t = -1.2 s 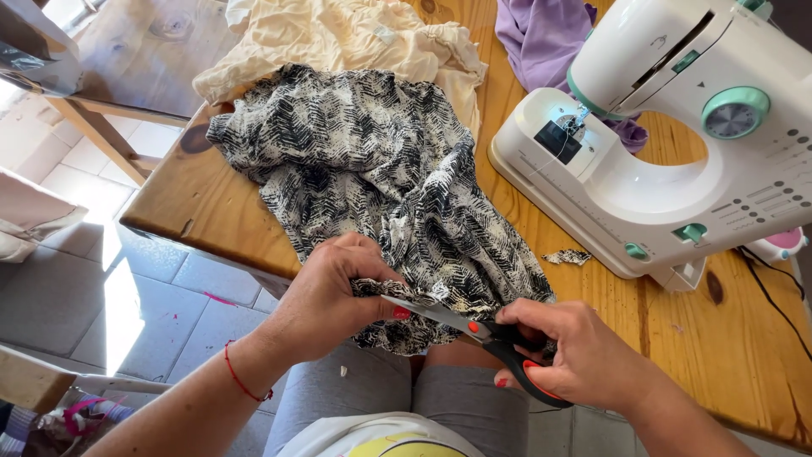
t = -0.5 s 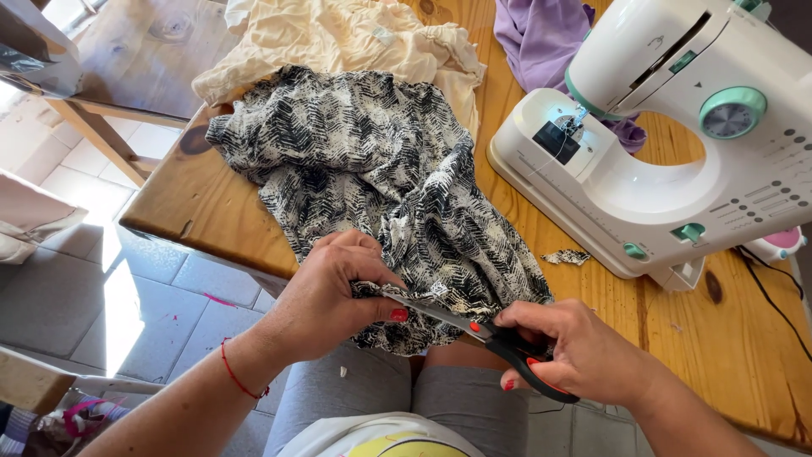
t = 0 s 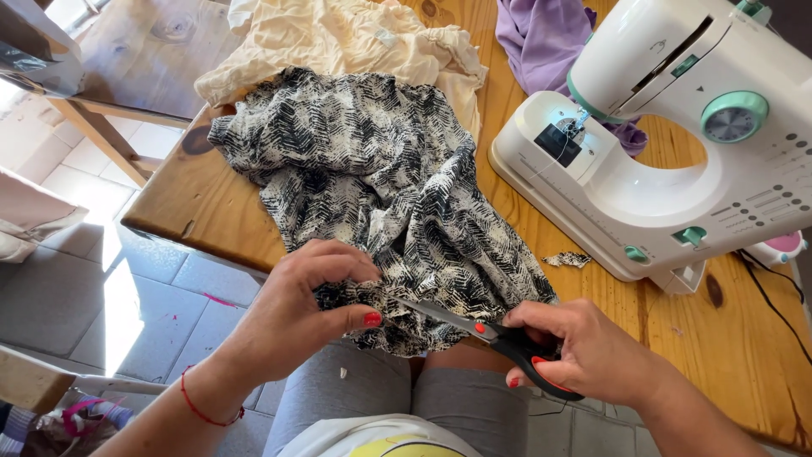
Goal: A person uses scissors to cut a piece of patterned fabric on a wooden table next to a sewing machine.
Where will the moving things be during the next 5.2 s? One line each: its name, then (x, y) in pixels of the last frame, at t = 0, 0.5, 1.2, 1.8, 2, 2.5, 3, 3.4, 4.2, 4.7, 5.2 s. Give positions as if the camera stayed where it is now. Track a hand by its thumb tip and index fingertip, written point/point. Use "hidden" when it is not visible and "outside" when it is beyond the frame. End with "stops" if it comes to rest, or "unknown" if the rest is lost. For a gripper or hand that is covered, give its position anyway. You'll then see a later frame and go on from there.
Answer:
black and red scissors: (482, 330) (482, 330) (474, 342) (471, 343) (466, 342) (467, 342) (462, 342) (478, 347) (523, 238) (433, 203) (608, 169)
black and white patterned fabric: (387, 199) (382, 203) (385, 202) (380, 202) (378, 203) (379, 203) (380, 203) (381, 203) (424, 189) (428, 185) (465, 188)
left hand: (380, 317)/(376, 288) (389, 299)/(379, 305) (388, 304)/(377, 317) (388, 308)/(387, 316) (389, 313)/(392, 316) (393, 312)/(392, 315) (398, 319)/(402, 322) (386, 303)/(383, 312) (405, 188)/(410, 155) (391, 281)/(352, 276) (411, 277)/(349, 254)
right hand: (510, 379)/(507, 345) (507, 387)/(508, 346) (506, 394)/(503, 346) (505, 397)/(503, 348) (499, 394)/(499, 350) (503, 384)/(497, 345) (505, 378)/(491, 348) (519, 407)/(503, 342) (512, 287)/(534, 252) (419, 259)/(432, 231) (603, 221)/(633, 189)

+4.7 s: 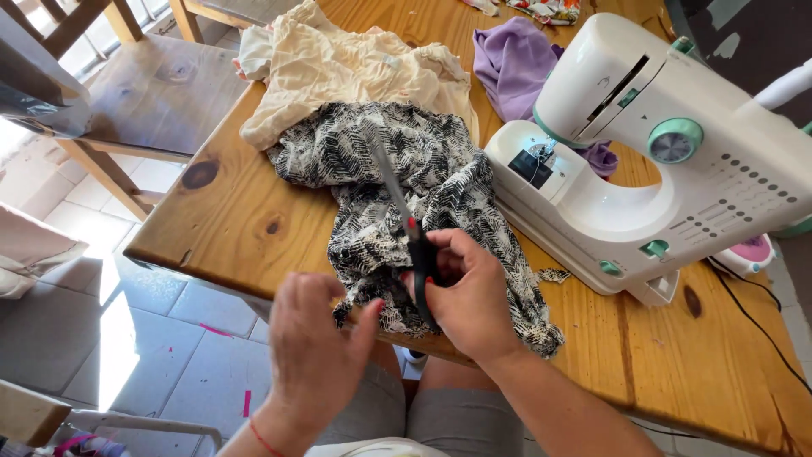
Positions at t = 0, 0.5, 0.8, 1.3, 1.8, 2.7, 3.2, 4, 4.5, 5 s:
black and red scissors: (412, 226) (569, 191) (554, 205) (563, 213) (490, 300) (581, 339) (566, 334) (531, 330) (517, 330) (514, 331)
black and white patterned fabric: (406, 209) (442, 211) (437, 206) (438, 205) (415, 209) (420, 218) stops
left hand: (374, 300)/(337, 296) (394, 296)/(336, 277) (456, 296)/(398, 255) (393, 252)/(413, 228) (368, 246)/(370, 241) (467, 335)/(455, 323) (454, 319)/(455, 323) (454, 317)/(458, 320) (457, 316)/(458, 323) (460, 357)/(448, 304)
right hand: (401, 279)/(412, 252) (569, 238)/(592, 208) (563, 257)/(584, 222) (580, 267)/(596, 229) (509, 341)/(514, 302) (659, 363)/(622, 348) (644, 344)/(622, 348) (607, 337)/(578, 334) (587, 340)/(564, 334) (587, 339)/(559, 333)

